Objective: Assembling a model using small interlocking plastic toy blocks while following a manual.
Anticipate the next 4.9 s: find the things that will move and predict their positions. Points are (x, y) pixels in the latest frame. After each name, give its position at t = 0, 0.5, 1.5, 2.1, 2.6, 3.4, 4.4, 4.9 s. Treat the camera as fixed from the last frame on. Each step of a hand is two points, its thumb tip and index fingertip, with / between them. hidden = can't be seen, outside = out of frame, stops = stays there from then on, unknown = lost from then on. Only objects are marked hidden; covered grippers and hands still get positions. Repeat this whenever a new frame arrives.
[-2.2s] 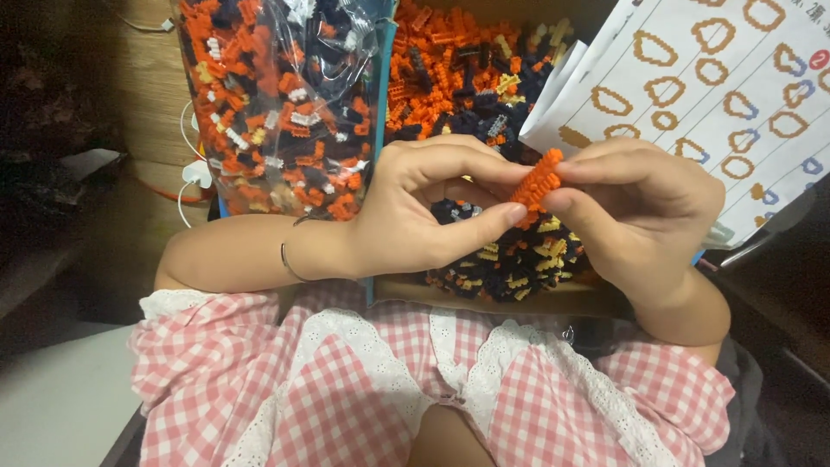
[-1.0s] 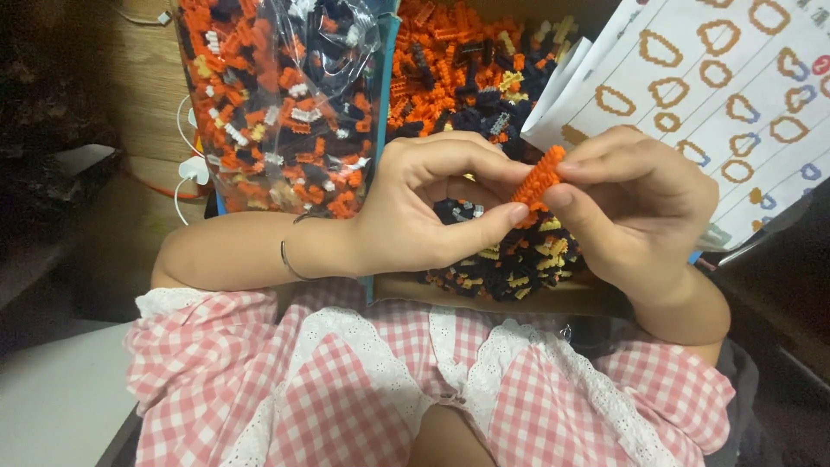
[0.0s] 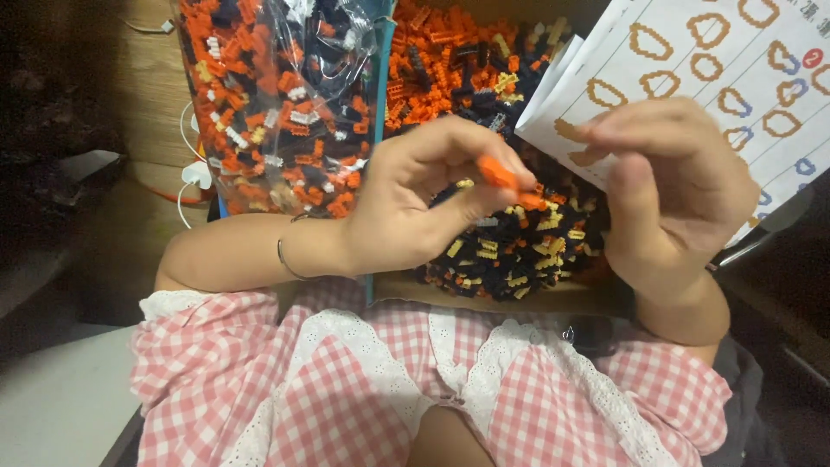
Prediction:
orange block assembly: (508, 182) (415, 90) (435, 116) (526, 199) (523, 191) (527, 188) (534, 192) (533, 194)
small orange block: hidden hidden hidden (558, 196) (550, 192) (549, 178) hidden hidden
left hand: (510, 201)/(507, 171) (413, 112)/(416, 50) (432, 131)/(430, 91) (511, 224)/(523, 188) (513, 222)/(520, 186) (514, 220)/(520, 184) (512, 214)/(528, 192) (513, 212)/(528, 193)
right hand: (618, 153)/(607, 135) (455, 104)/(444, 65) (514, 150)/(508, 138) (562, 205)/(574, 184) (556, 207)/(572, 185) (551, 196)/(575, 178) (546, 205)/(573, 180) (546, 208)/(571, 181)

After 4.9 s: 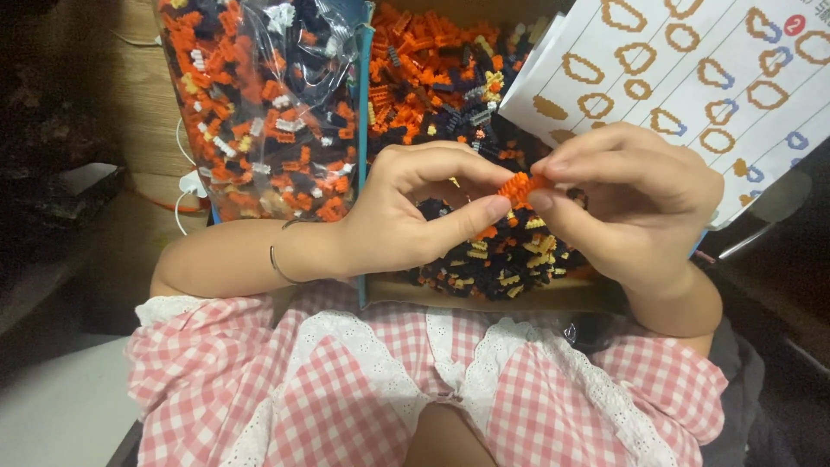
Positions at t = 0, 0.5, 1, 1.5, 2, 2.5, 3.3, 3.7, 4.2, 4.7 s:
left hand: (497, 209)/(512, 189) (498, 210)/(511, 189) (495, 207)/(509, 187) (495, 207)/(506, 187) (495, 208)/(509, 187) (493, 207)/(508, 188) (497, 220)/(504, 197) stops
right hand: (532, 204)/(554, 175) (533, 203)/(556, 179) (534, 197)/(553, 177) (537, 197)/(558, 176) (532, 196)/(552, 177) (527, 201)/(549, 184) (526, 211)/(553, 197) (528, 212)/(555, 204) (522, 214)/(550, 207) (522, 210)/(518, 183)

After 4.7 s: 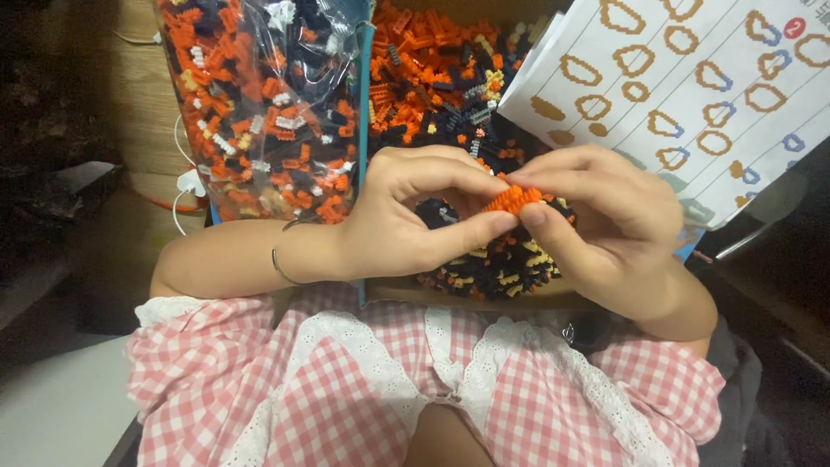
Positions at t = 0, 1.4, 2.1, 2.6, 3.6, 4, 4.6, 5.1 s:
orange block assembly: (514, 201) (531, 230) (530, 227) (529, 225) (524, 224) (518, 226) (509, 225) (512, 230)
left hand: (502, 224)/(506, 200) (504, 247)/(514, 224) (504, 248)/(514, 225) (505, 247)/(514, 222) (501, 242)/(512, 221) (498, 248)/(507, 222) (504, 252)/(505, 228) (516, 262)/(527, 209)
right hand: (524, 211)/(521, 184) (550, 236)/(546, 208) (547, 231)/(543, 205) (544, 229)/(541, 204) (539, 228)/(540, 200) (531, 232)/(534, 203) (520, 229)/(513, 211) (555, 219)/(553, 208)

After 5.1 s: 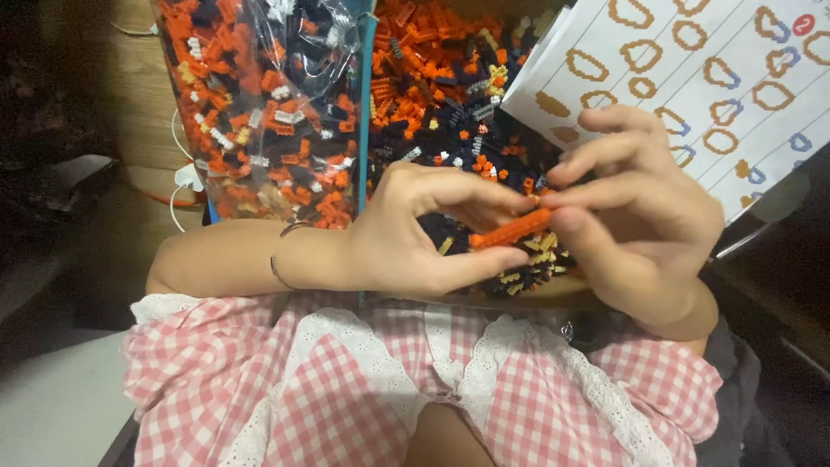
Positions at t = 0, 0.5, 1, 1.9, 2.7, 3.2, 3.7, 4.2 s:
orange block assembly: (512, 230) (535, 240) (517, 256) (526, 246) (504, 145) (497, 94) (524, 130) (541, 168)
folded paper instruction manual: (683, 88) (683, 88) (683, 88) (683, 88) (678, 100) (692, 123) (660, 138) (626, 191)
left hand: (516, 262)/(527, 208) (509, 260)/(514, 228) (503, 254)/(508, 242) (506, 255)/(493, 231) (472, 156)/(482, 104) (456, 143)/(459, 93) (480, 194)/(491, 130) (503, 227)/(512, 169)
right hand: (556, 218)/(554, 207) (541, 254)/(559, 205) (524, 274)/(532, 246) (517, 256)/(528, 243) (772, 148)/outside (825, 175)/outside (798, 208)/(805, 186) (667, 254)/(671, 243)

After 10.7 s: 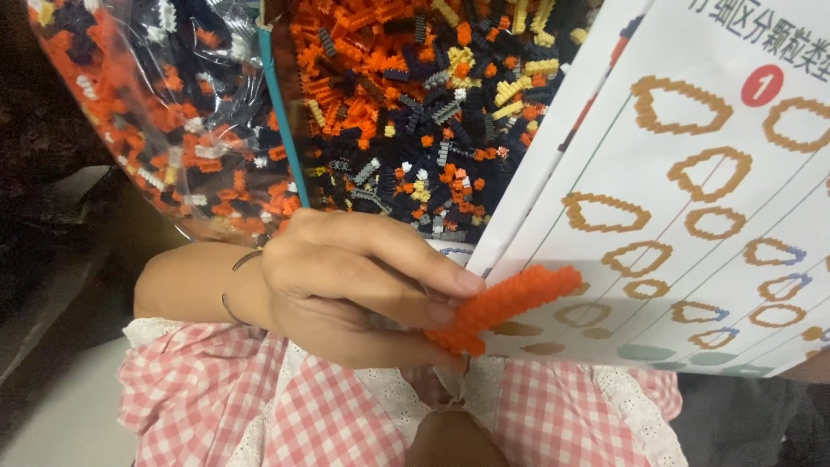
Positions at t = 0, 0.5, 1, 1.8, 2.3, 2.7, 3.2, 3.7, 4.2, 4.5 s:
orange block assembly: (503, 305) (471, 280) (327, 262) (213, 211) (352, 265) (493, 363) (509, 353) (531, 327) (530, 308) (528, 316)
small orange block: hidden hidden hidden hidden (418, 398) (523, 368) (532, 321) (520, 327) hidden hidden
left hand: (460, 362)/(434, 325) (431, 336)/(404, 322) (316, 287)/(231, 282) (278, 244)/(128, 210) (349, 309)/(252, 274) (426, 364)/(413, 341) (433, 365)/(418, 336) (437, 369)/(425, 329) stops

